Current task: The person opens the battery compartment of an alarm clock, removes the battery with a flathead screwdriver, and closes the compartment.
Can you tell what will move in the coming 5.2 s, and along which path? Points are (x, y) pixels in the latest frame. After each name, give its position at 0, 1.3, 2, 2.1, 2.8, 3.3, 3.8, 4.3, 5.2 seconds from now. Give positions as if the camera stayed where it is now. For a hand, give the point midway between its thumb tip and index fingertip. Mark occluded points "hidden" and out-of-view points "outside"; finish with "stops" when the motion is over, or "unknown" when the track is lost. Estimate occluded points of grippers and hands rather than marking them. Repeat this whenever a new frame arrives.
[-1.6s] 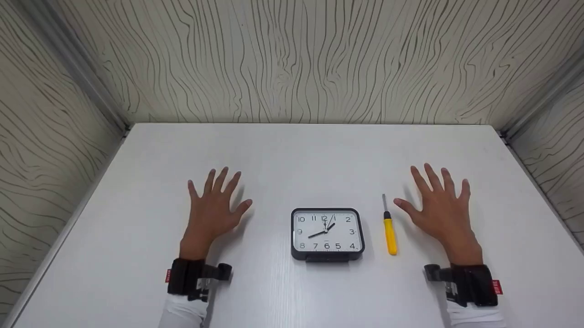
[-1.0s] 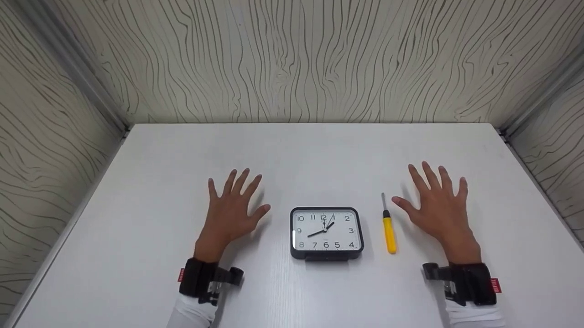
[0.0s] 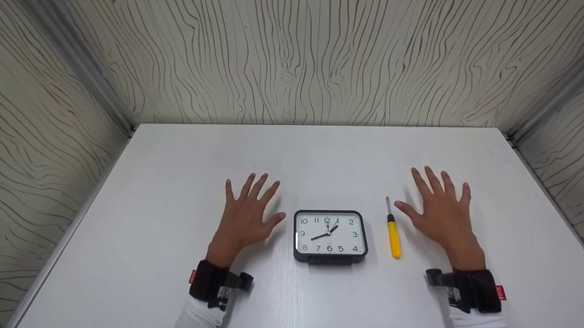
left hand: (288, 205) (310, 215) unknown

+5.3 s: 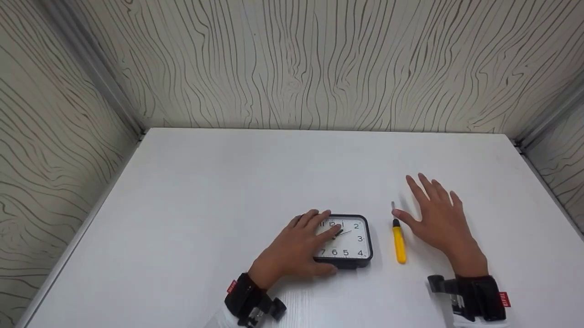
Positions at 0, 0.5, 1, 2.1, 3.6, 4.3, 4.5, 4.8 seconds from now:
black rectangular alarm clock: (335, 240) (335, 240) (335, 240) (334, 232) (337, 218) (340, 218) stops
left hand: (345, 254) (344, 253) (344, 254) (342, 246) (340, 234) stops
right hand: (407, 203) (405, 203) (404, 203) (403, 200) (388, 207) (376, 220) (373, 224) (372, 225)

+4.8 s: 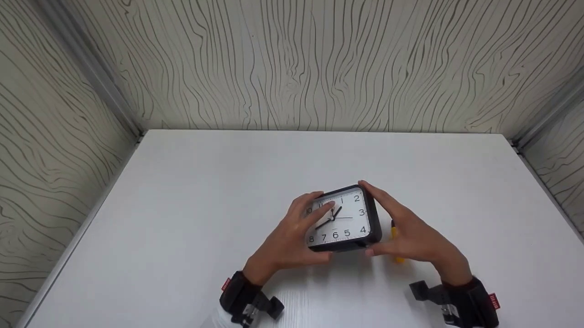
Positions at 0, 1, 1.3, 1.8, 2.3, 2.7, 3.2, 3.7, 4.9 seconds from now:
left hand: (340, 237) (342, 237) (343, 237) (344, 238) (344, 239) (347, 239) (349, 239) (352, 245) (343, 236)
right hand: (370, 225) (369, 227) (369, 227) (369, 228) (369, 229) (365, 231) stops

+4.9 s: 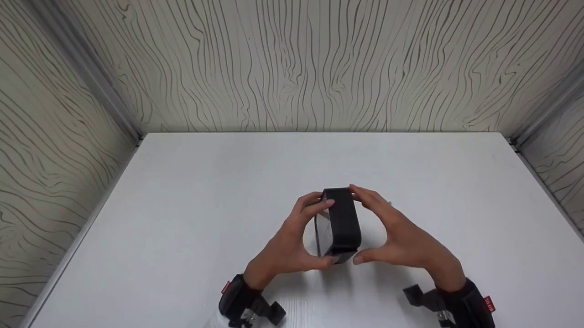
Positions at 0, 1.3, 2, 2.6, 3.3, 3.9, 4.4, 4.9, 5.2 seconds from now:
black rectangular alarm clock: (337, 225) (329, 219) (328, 216) (331, 213) (332, 214) (331, 217) (333, 219) (336, 221) (337, 222)
left hand: (341, 236) (324, 229) (319, 227) (317, 225) (312, 219) (313, 218) (317, 220) (316, 223) (316, 225)
right hand: (360, 231) (349, 239) (344, 234) (351, 229) (356, 228) (354, 229) (358, 231) stops

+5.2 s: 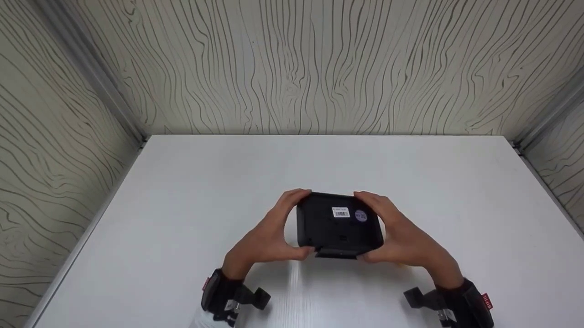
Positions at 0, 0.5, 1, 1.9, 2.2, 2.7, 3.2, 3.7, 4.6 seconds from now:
black rectangular alarm clock: (339, 224) (340, 226) (340, 229) (338, 234) (336, 235) stops
small black battery cover: (342, 245) (342, 247) (341, 250) (339, 253) stops
left hand: (318, 228) (319, 230) (320, 233) (318, 237) (318, 238) (317, 240) (317, 241) (317, 241) (330, 246)
right hand: (365, 234) (364, 235) (364, 237) (362, 240) (360, 241) (358, 244) (357, 246) (356, 247) (346, 244)

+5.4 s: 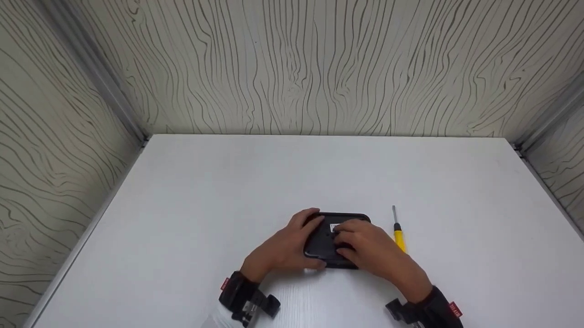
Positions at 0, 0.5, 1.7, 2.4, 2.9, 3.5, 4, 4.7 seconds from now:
small black battery cover: (337, 256) (336, 254) (332, 242) (332, 240) (341, 236) (380, 220) (409, 217) (428, 223)
right hand: (344, 256) (343, 256) (344, 255) (345, 254) (360, 248) (394, 237) (420, 233) (439, 241)

